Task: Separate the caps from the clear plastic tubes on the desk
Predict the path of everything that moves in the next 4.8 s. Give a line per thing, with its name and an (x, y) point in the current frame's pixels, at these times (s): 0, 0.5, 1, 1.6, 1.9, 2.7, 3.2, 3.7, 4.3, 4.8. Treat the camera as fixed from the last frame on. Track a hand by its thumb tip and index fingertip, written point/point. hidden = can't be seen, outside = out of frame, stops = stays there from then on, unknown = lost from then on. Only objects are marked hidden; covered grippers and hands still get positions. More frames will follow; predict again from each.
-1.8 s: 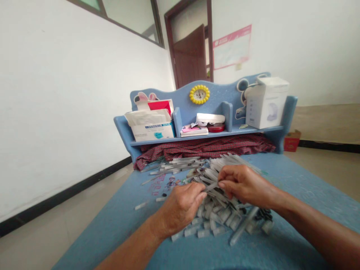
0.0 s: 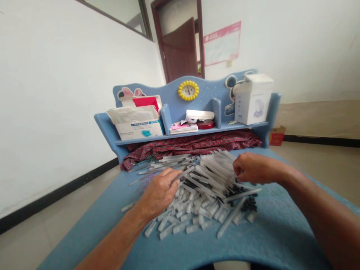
clear plastic pen tube: (184, 173) (196, 177) (199, 194) (200, 201) (251, 163) (215, 164) hidden hidden hidden hidden
clear plastic pen tube: hidden hidden hidden hidden hidden hidden hidden (141, 165) (170, 155) (187, 145)
left hand: (178, 179)/(185, 176) (187, 185)/(194, 177) (193, 201)/(195, 198) (190, 211)/(179, 224) (127, 208)/(117, 229) (154, 177)/(152, 176) (141, 172)/(140, 169) (141, 174)/(141, 176) (171, 167)/(169, 168) (186, 156)/(185, 157)
right hand: (244, 177)/(242, 182) (235, 171)/(239, 176) (208, 197)/(216, 201) (211, 208)/(227, 216) (257, 178)/(272, 193) (217, 167)/(225, 169) (227, 161)/(235, 167) unknown

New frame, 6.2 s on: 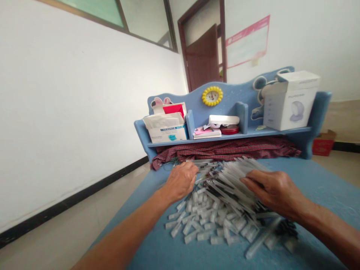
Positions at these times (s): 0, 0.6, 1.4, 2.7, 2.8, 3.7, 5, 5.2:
clear plastic pen tube: hidden (236, 189) (231, 200) (231, 197) (232, 197) (232, 202) (214, 177) (216, 180)
left hand: (194, 176)/(196, 176) (223, 197)/(225, 196) (224, 213)/(219, 208) (222, 205)/(223, 213) (222, 204)/(223, 213) (224, 205)/(220, 216) (211, 184)/(207, 189) (213, 187)/(209, 191)
right hand: (243, 181)/(254, 191) (242, 184)/(254, 198) (241, 199)/(257, 212) (237, 194)/(250, 205) (237, 195)/(243, 200) (243, 194)/(246, 193) (260, 174)/(261, 180) (277, 190)/(277, 194)

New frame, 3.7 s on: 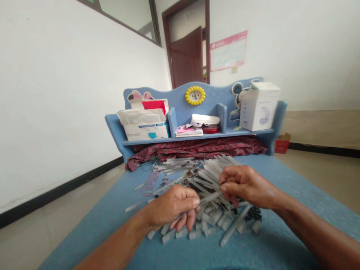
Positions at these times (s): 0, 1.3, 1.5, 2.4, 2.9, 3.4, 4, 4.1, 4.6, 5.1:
clear plastic pen tube: (210, 198) (194, 176) (197, 179) (210, 201) (204, 225) (242, 173) (225, 164) hidden hidden hidden
left hand: (202, 202)/(199, 213) (191, 183)/(187, 189) (193, 186)/(189, 191) (207, 207)/(204, 216) (190, 235)/(184, 250) (152, 219)/(142, 238) (172, 177)/(172, 180) (172, 170)/(173, 170) (178, 167)/(177, 163) (198, 194)/(201, 195)
right hand: (220, 190)/(223, 188) (235, 171)/(236, 176) (248, 184)/(248, 187) (213, 210)/(214, 201) (225, 227)/(237, 240) (252, 182)/(265, 193) (227, 163)/(234, 170) (229, 164)/(235, 171) (229, 165)/(235, 171) (220, 175)/(233, 191)

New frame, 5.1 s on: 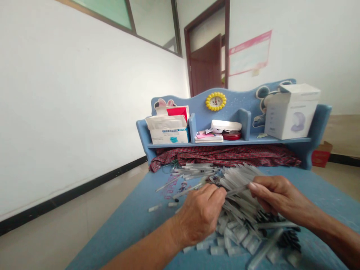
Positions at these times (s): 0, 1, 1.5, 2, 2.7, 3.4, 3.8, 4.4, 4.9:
clear plastic pen tube: (237, 191) (236, 200) (234, 199) (234, 201) (235, 202) (234, 197) (230, 192) (210, 179) (202, 178)
thin black pen refill: hidden hidden hidden hidden hidden hidden (245, 185) (238, 174) (238, 181)
left hand: (221, 202)/(225, 203) (226, 206)/(224, 214) (224, 204)/(224, 211) (227, 208)/(225, 212) (225, 207)/(225, 213) (224, 204)/(224, 213) (219, 198)/(219, 204) (204, 187)/(203, 188) (207, 176)/(206, 179)
right hand: (247, 185)/(262, 204) (246, 196)/(250, 207) (244, 190)/(259, 206) (243, 195)/(253, 205) (242, 193)/(259, 206) (248, 195)/(249, 196) (258, 181)/(265, 187) (260, 174)/(262, 178) (251, 188)/(255, 194)

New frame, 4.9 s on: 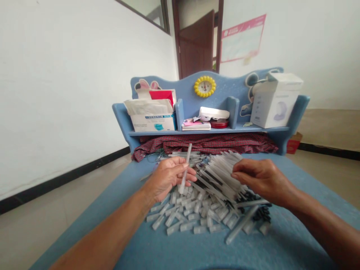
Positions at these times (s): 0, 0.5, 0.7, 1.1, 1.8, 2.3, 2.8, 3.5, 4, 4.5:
clear plastic pen tube: (186, 167) (188, 169) (189, 172) (207, 174) (207, 230) (224, 176) hidden hidden hidden hidden
clear plastic pen tube: hidden hidden hidden hidden hidden hidden hidden hidden (203, 167) (208, 184)
left hand: (191, 165)/(190, 168) (193, 170)/(190, 169) (194, 172)/(191, 171) (203, 184)/(203, 183) (184, 247)/(173, 260) (171, 202)/(165, 212) (167, 181)/(168, 183) (182, 168)/(181, 163) (184, 179)/(185, 180) (192, 191)/(194, 193)
right hand: (233, 174)/(236, 179) (249, 181)/(259, 186) (249, 183)/(257, 187) (239, 169)/(237, 165) (228, 237)/(237, 242) (231, 175)/(239, 183) (225, 181)/(236, 185) (236, 180)/(246, 187) (222, 156)/(231, 170) (224, 181)/(230, 187)

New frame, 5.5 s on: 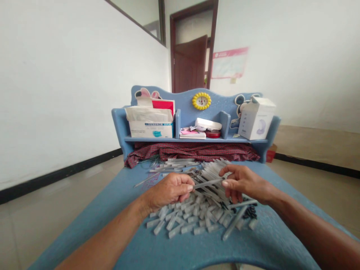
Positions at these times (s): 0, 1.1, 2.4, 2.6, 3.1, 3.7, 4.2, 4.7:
clear plastic pen tube: (208, 183) (203, 182) (207, 199) (212, 194) (213, 197) (213, 194) (189, 163) (197, 173)
left hand: (197, 189)/(194, 192) (190, 186)/(189, 193) (202, 199)/(196, 207) (199, 195)/(194, 203) (201, 195)/(194, 204) (197, 193)/(191, 200) (181, 169)/(177, 175) (189, 181)/(189, 181)
right hand: (219, 180)/(221, 182) (232, 178)/(233, 180) (217, 205)/(225, 210) (230, 195)/(235, 206) (231, 198)/(233, 205) (232, 195)/(237, 202) (253, 180)/(255, 187) (225, 184)/(228, 184)

